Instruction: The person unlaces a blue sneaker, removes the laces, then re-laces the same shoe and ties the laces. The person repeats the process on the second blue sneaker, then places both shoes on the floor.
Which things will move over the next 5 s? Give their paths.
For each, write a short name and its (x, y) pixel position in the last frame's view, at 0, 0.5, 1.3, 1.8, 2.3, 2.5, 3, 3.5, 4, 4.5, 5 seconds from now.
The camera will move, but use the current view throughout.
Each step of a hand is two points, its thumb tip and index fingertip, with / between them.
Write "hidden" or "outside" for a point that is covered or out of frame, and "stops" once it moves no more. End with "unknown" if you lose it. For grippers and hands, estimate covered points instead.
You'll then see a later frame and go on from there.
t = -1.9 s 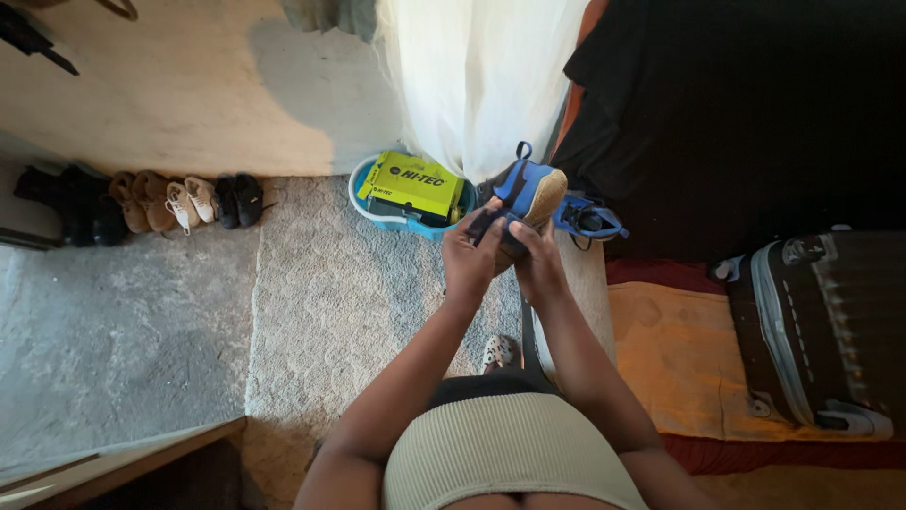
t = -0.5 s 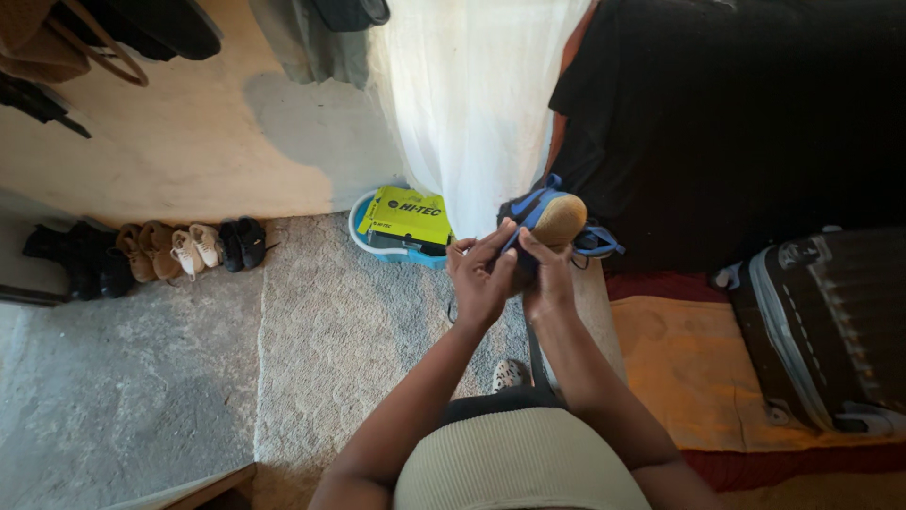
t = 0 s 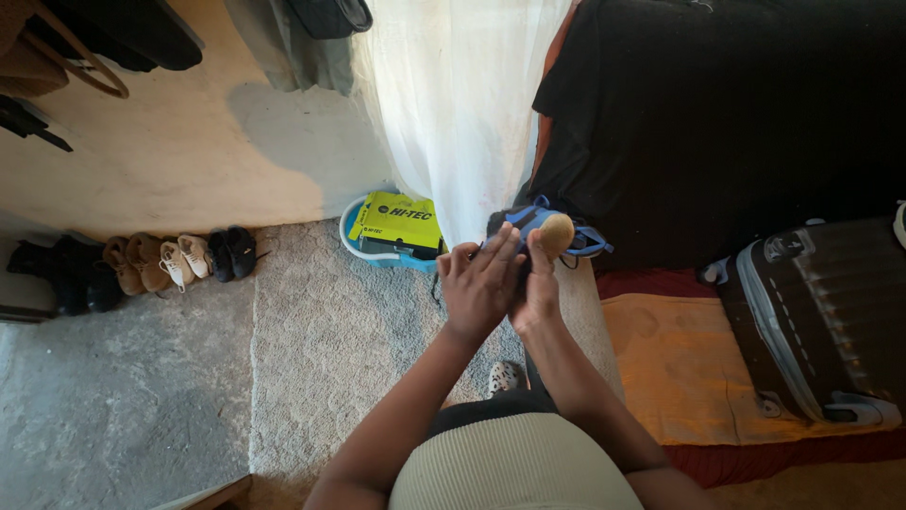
blue sneaker: (534, 234) (538, 218) (543, 263) (577, 289) (575, 334) (576, 331) (581, 314) stops
black shoelace: (435, 288) hidden hidden hidden hidden hidden hidden (473, 295) (405, 313) (381, 327) (459, 323)
left hand: (518, 255)/(512, 231) (541, 261)/(540, 239) (556, 300)/(528, 286) (579, 339)/(554, 306) (500, 328)/(519, 317) (494, 318)/(513, 303) (486, 308)/(502, 286) (468, 285)/(472, 258) (185, 297)/(186, 292) (302, 308)/(313, 300) (487, 308)/(496, 305)
right hand: (535, 235)/(517, 232) (552, 234)/(529, 236) (578, 249)/(555, 244) (570, 311)/(600, 284) (565, 340)/(600, 347) (568, 338)/(607, 343) (574, 321)/(594, 330) (485, 301)/(472, 303) (608, 305)/(610, 307) (575, 318)/(571, 314) (490, 319)/(482, 311)

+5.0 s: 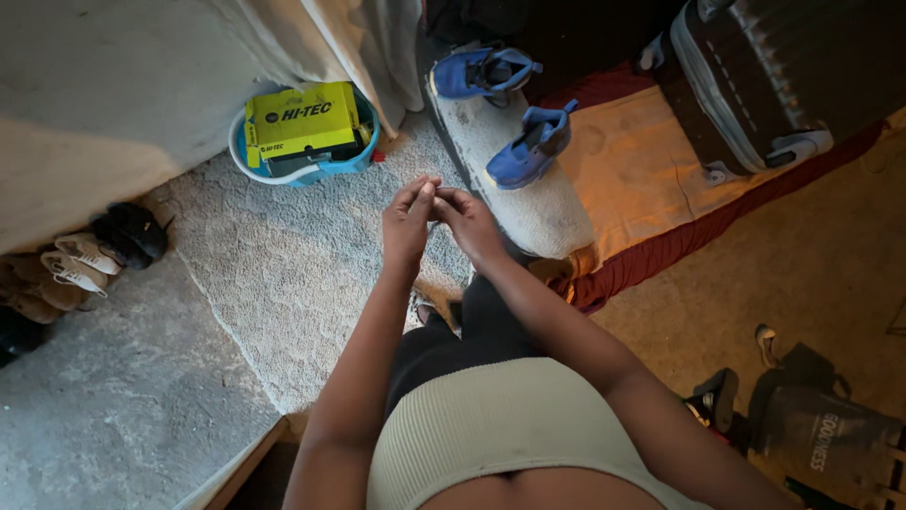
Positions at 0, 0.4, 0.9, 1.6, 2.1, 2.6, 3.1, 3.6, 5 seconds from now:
black shoelace: (407, 216) (473, 185) (489, 189) hidden hidden hidden hidden hidden hidden
left hand: (427, 190)/(436, 182) (470, 174)/(470, 170) (480, 189)/(483, 187) (503, 158)/(502, 153) (512, 151)/(501, 132) (516, 152)/(508, 110) (515, 152)/(501, 144) (518, 160)/(516, 153) (499, 162)/(494, 166)
right hand: (436, 200)/(425, 195) (483, 192)/(476, 193) (508, 187)/(505, 183) (537, 160)/(533, 149) (537, 158)/(530, 148) (538, 162)/(530, 150) (534, 160)/(527, 150) (525, 155)/(526, 150) (533, 150)/(527, 113)

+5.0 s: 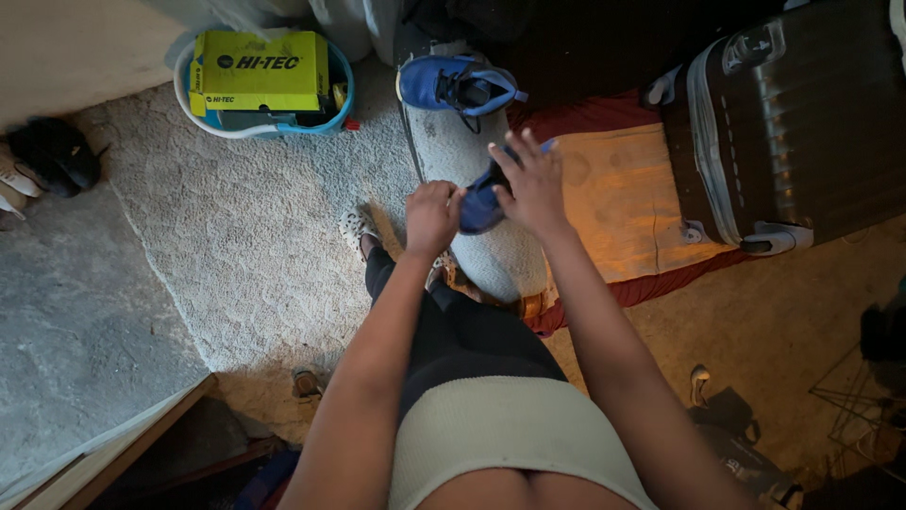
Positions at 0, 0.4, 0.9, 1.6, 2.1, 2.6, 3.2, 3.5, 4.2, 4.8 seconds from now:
blue sneaker: (491, 195) (495, 190) (497, 194) (502, 205) (499, 190) (491, 210) (485, 217) (481, 208) (483, 197) (463, 197)
black shoelace: hidden (385, 184) (336, 189) (470, 206) (590, 143) hidden hidden hidden hidden hidden
left hand: (460, 194)/(454, 195) (305, 188)/(322, 196) (178, 192)/(204, 215) (467, 164)/(447, 154) (515, 208)/(474, 188) (476, 214)/(476, 193) (475, 214)/(478, 195) (472, 192)/(474, 186) (465, 197)/(463, 184) (479, 202)/(473, 201)
right hand: (499, 189)/(500, 148) (527, 171)/(531, 159) (526, 197)/(536, 184) (475, 171)/(471, 152) (723, 70)/(733, 56) (498, 189)/(497, 182) (493, 195)/(491, 189) (494, 184)/(489, 177) (496, 193)/(495, 181) (490, 189)/(490, 183)

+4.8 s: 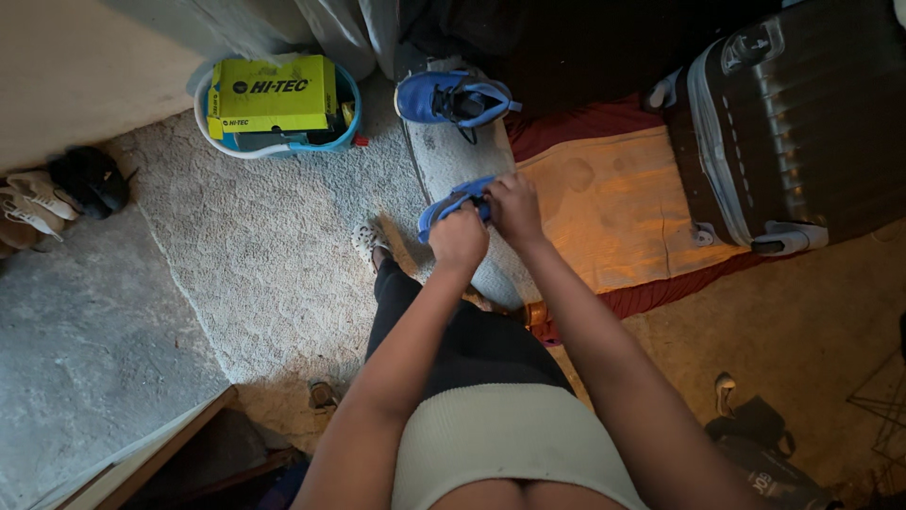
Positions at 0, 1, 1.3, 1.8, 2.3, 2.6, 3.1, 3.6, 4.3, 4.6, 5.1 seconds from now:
left hand: (476, 210)/(470, 209) (483, 203)/(475, 207) (483, 203)/(477, 206) (481, 205)/(481, 208) (440, 253)/(438, 254) (469, 250)/(469, 251) (453, 246)/(448, 257) (467, 240)/(461, 245) (441, 248)/(446, 236) (425, 235)/(439, 237) (439, 242)/(436, 242)
right hand: (486, 197)/(486, 190) (491, 197)/(483, 192) (488, 197)/(482, 194) (496, 196)/(488, 187) (505, 194)/(492, 185) (505, 200)/(492, 186) (494, 207)/(480, 190) (484, 229)/(467, 218) (463, 226)/(464, 226) (466, 221)/(467, 217) (470, 209)/(468, 208)

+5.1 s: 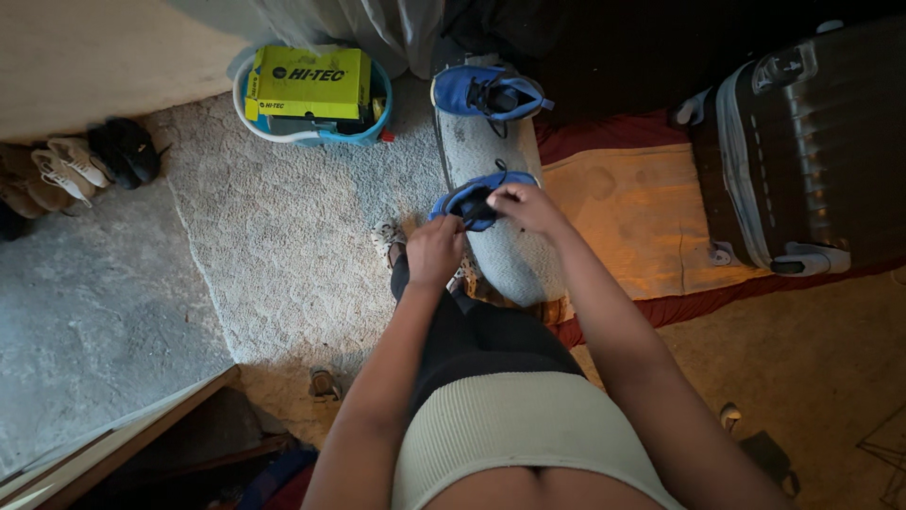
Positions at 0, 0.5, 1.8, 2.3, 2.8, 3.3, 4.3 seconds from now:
blue sneaker: (483, 200) (485, 201) (508, 188) (511, 193) (519, 180) (515, 185) (496, 187)
black shoelace: (481, 203) (459, 213) (484, 181) (483, 189) (489, 195) (474, 190) (385, 182)
left hand: (459, 229)/(457, 228) (428, 220)/(434, 212) (449, 170)/(445, 178) (440, 182)/(447, 181) (441, 198)/(453, 192) (440, 201)/(432, 196) (302, 168)/(302, 168)
right hand: (492, 201)/(490, 201) (522, 188)/(531, 169) (542, 190)/(539, 189) (543, 207)/(550, 196) (584, 179)/(599, 162) (556, 167)/(564, 157) (539, 184)/(544, 183)

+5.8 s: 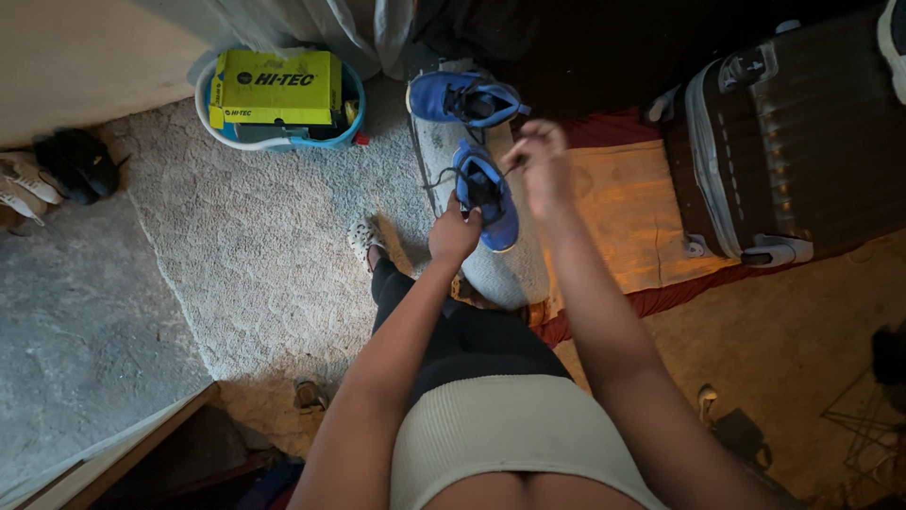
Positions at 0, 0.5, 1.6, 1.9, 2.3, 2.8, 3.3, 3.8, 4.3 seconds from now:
black shoelace: (467, 176) (517, 215) (462, 203) (470, 218) (444, 233) (475, 227) (473, 218) stops
left hand: (477, 210)/(453, 187) (471, 211)/(442, 193) (456, 230)/(462, 229) (400, 226)/(403, 228) (375, 218)/(373, 207) (471, 225)/(468, 223) (473, 224)/(469, 223) stops
right hand: (518, 141)/(526, 129) (563, 159)/(561, 143) (470, 237)/(466, 226) (492, 217)/(487, 208) (491, 218)/(485, 209) (487, 222)/(486, 216) (486, 219)/(482, 210) stops

